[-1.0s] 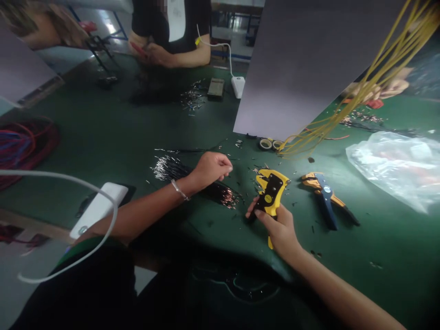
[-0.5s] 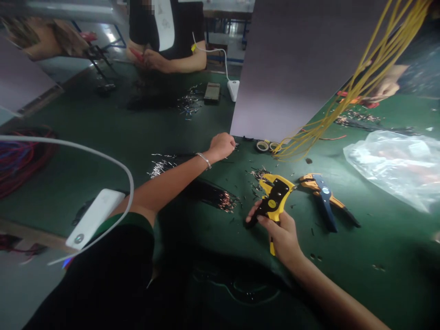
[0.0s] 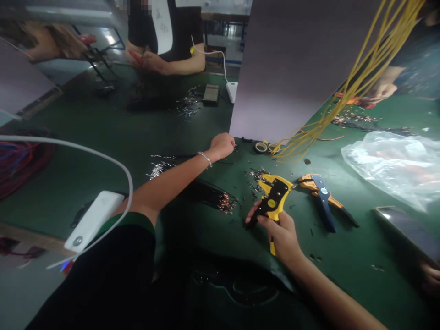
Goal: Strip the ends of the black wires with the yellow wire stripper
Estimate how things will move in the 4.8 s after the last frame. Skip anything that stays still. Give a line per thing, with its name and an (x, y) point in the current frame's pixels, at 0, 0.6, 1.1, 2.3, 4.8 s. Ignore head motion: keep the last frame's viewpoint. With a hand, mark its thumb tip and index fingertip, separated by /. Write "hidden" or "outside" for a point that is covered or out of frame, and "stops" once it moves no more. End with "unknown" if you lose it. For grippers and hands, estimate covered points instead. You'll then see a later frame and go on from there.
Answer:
small bunch of thin black wires: (232, 145) (205, 141) (198, 153) (189, 133) hidden
left hand: (232, 150)/(236, 148) (208, 142)/(211, 143) (200, 159)/(201, 155) (194, 133)/(194, 132) unknown

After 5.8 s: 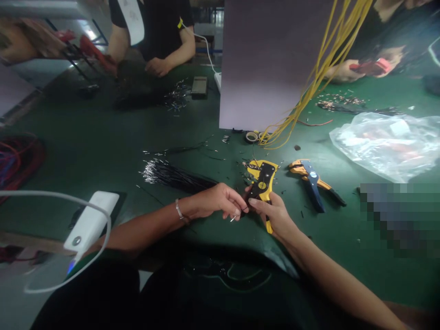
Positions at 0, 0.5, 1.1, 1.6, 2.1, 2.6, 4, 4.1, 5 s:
yellow and black wire stripper: (262, 186) (283, 177) (277, 178) (284, 176) (275, 183) (285, 179) (258, 195) (258, 196) (249, 201)
small bunch of thin black wires: (234, 211) (217, 194) (225, 189) (233, 198) (217, 177) (230, 192) (239, 194) (239, 193) (229, 194)
left hand: (238, 215)/(250, 213) (217, 199)/(227, 200) (228, 191)/(230, 191) (237, 202)/(242, 198) (226, 173)/(225, 174) (234, 196)/(238, 194) (243, 195)/(247, 195) (243, 196)/(248, 195) (242, 196)/(244, 202)
right hand: (250, 200)/(249, 190) (267, 190)/(269, 181) (264, 195)/(263, 184) (268, 193)/(268, 180) (261, 202)/(259, 186) (270, 201)/(267, 185) (251, 211)/(247, 204) (251, 211)/(248, 201) (254, 212)/(250, 191)

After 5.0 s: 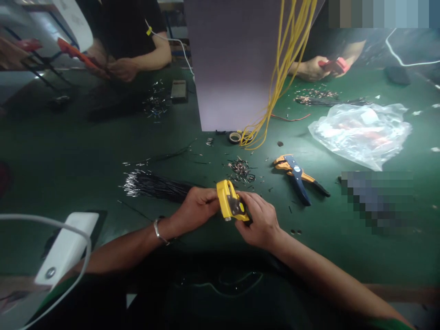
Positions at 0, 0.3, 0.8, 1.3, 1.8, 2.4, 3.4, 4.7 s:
yellow and black wire stripper: (235, 205) (235, 205) (235, 203) (235, 202) (234, 200) (241, 188) (243, 200) (243, 204)
small bunch of thin black wires: (213, 202) (214, 202) (214, 202) (216, 202) (215, 200) (218, 193) (209, 188) (208, 189)
left hand: (226, 202)/(230, 207) (225, 200)/(226, 209) (225, 201)/(228, 208) (221, 201)/(227, 208) (222, 199)/(219, 211) (223, 191)/(226, 192) (211, 185)/(216, 186) (211, 188)/(215, 191)
right hand: (242, 216)/(235, 195) (241, 216)/(235, 198) (240, 214)/(237, 200) (240, 214)/(236, 202) (239, 211)/(236, 203) (240, 198)/(243, 200) (241, 222)/(232, 210) (236, 225)/(234, 218)

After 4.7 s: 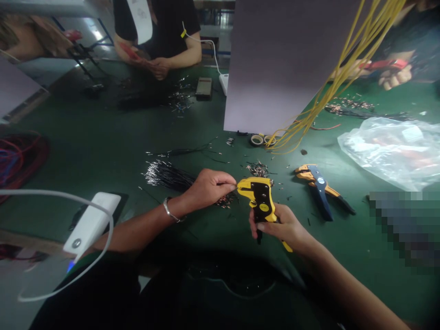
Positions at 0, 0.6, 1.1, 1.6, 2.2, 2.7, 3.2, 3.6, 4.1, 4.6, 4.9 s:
yellow and black wire stripper: (264, 207) (264, 208) (259, 207) (263, 207) (258, 208) (262, 207) (261, 204) (263, 208) (266, 205) (274, 205) (269, 206)
left hand: (233, 186)/(237, 190) (233, 187)/(237, 189) (233, 187)/(235, 191) (234, 186)/(233, 190) (232, 185)/(231, 189) (232, 185)/(231, 189) (234, 184)/(231, 188) (236, 185)/(232, 189) (233, 184)/(230, 190) (236, 187)/(228, 191) (233, 183)/(226, 189)
right hand: (256, 226)/(253, 220) (253, 227)/(253, 223) (251, 221)/(252, 217) (252, 222)/(253, 218) (252, 222)/(252, 219) (255, 225)/(256, 221) (259, 223)/(257, 216) (261, 225)/(259, 218) (259, 225)/(257, 220) (264, 224)/(263, 219) (261, 226)/(259, 222)

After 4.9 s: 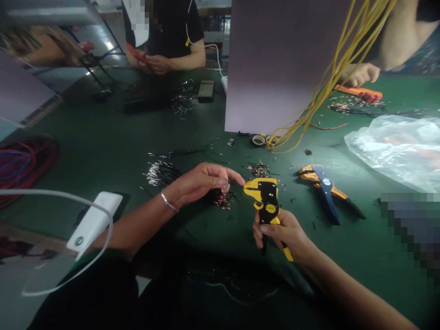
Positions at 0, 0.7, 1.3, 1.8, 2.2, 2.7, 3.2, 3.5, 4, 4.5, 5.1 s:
yellow and black wire stripper: (270, 208) (263, 214) (264, 211) (262, 209) (261, 210) (262, 209) (262, 210) (263, 212) (275, 202) (257, 213) (239, 232)
small bunch of thin black wires: (223, 184) (228, 183) (231, 185) (227, 180) (225, 176) (226, 178) (226, 179) (227, 180) (222, 174) (217, 170) (225, 185)
left hand: (231, 183)/(225, 189) (238, 178)/(229, 192) (238, 179)/(229, 191) (237, 177)/(227, 188) (234, 173)/(223, 183) (235, 175)/(226, 187) (236, 178)/(227, 190) (234, 175)/(224, 186) (231, 170)/(224, 183) (226, 164)/(221, 178) (231, 180)/(228, 195)
right hand: (261, 229)/(260, 224) (253, 231)/(252, 228) (255, 229)/(253, 226) (255, 229)/(252, 224) (255, 230)/(251, 224) (255, 228)/(251, 222) (255, 227)/(251, 221) (259, 221)/(257, 219) (264, 215)/(262, 210) (262, 223)/(260, 207) (250, 239)/(242, 223)

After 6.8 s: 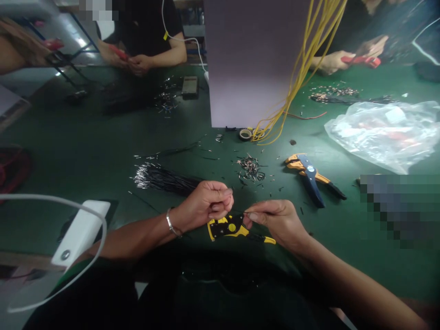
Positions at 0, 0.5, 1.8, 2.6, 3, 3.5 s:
small bunch of thin black wires: (228, 194) (227, 194) (230, 203) (228, 199) (224, 193) (209, 175)
left hand: (236, 196)/(226, 206) (236, 194)/(226, 206) (241, 203)/(226, 214) (238, 198)/(222, 210) (232, 189)/(218, 202) (218, 171)/(208, 186)
right hand: (249, 217)/(247, 215) (249, 216)/(247, 216) (237, 234)/(251, 244) (239, 233)/(254, 243) (243, 226)/(252, 239) (248, 238)/(232, 217)

